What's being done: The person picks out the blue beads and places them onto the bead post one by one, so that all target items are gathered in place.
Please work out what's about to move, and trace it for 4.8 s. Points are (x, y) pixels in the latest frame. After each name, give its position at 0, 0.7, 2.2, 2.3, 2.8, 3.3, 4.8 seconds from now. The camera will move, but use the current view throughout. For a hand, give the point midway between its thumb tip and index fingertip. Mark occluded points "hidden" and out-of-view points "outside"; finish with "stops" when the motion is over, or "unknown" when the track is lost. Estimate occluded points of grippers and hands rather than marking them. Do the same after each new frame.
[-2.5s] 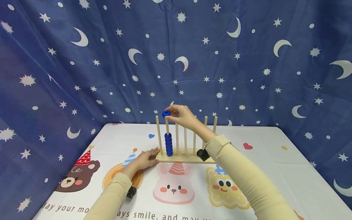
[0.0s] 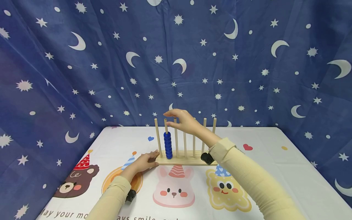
right hand: (165, 119) (176, 115) (219, 114) (220, 116) (221, 131) (219, 140) (218, 147)

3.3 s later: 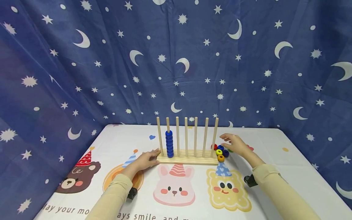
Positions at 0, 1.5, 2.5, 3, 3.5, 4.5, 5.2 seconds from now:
blue bead: (221, 148) (221, 147) (222, 144) (223, 142) (224, 141) (210, 148) (200, 150)
right hand: (220, 140) (219, 147) (220, 144) (221, 142) (222, 141) (208, 148) (199, 151)

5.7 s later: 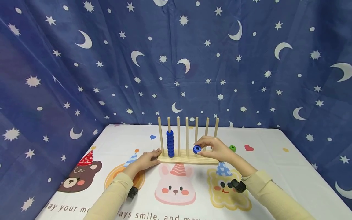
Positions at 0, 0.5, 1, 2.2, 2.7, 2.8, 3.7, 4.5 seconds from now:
blue bead: (197, 149) (190, 146) (183, 138) (174, 123) (171, 115) (170, 115) (169, 123) (170, 129)
right hand: (195, 150) (189, 147) (181, 138) (172, 123) (169, 115) (169, 115) (166, 117) (166, 119)

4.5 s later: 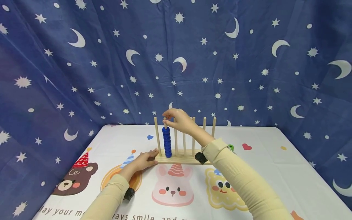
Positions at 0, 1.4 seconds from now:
right hand: (162, 119) (176, 122)

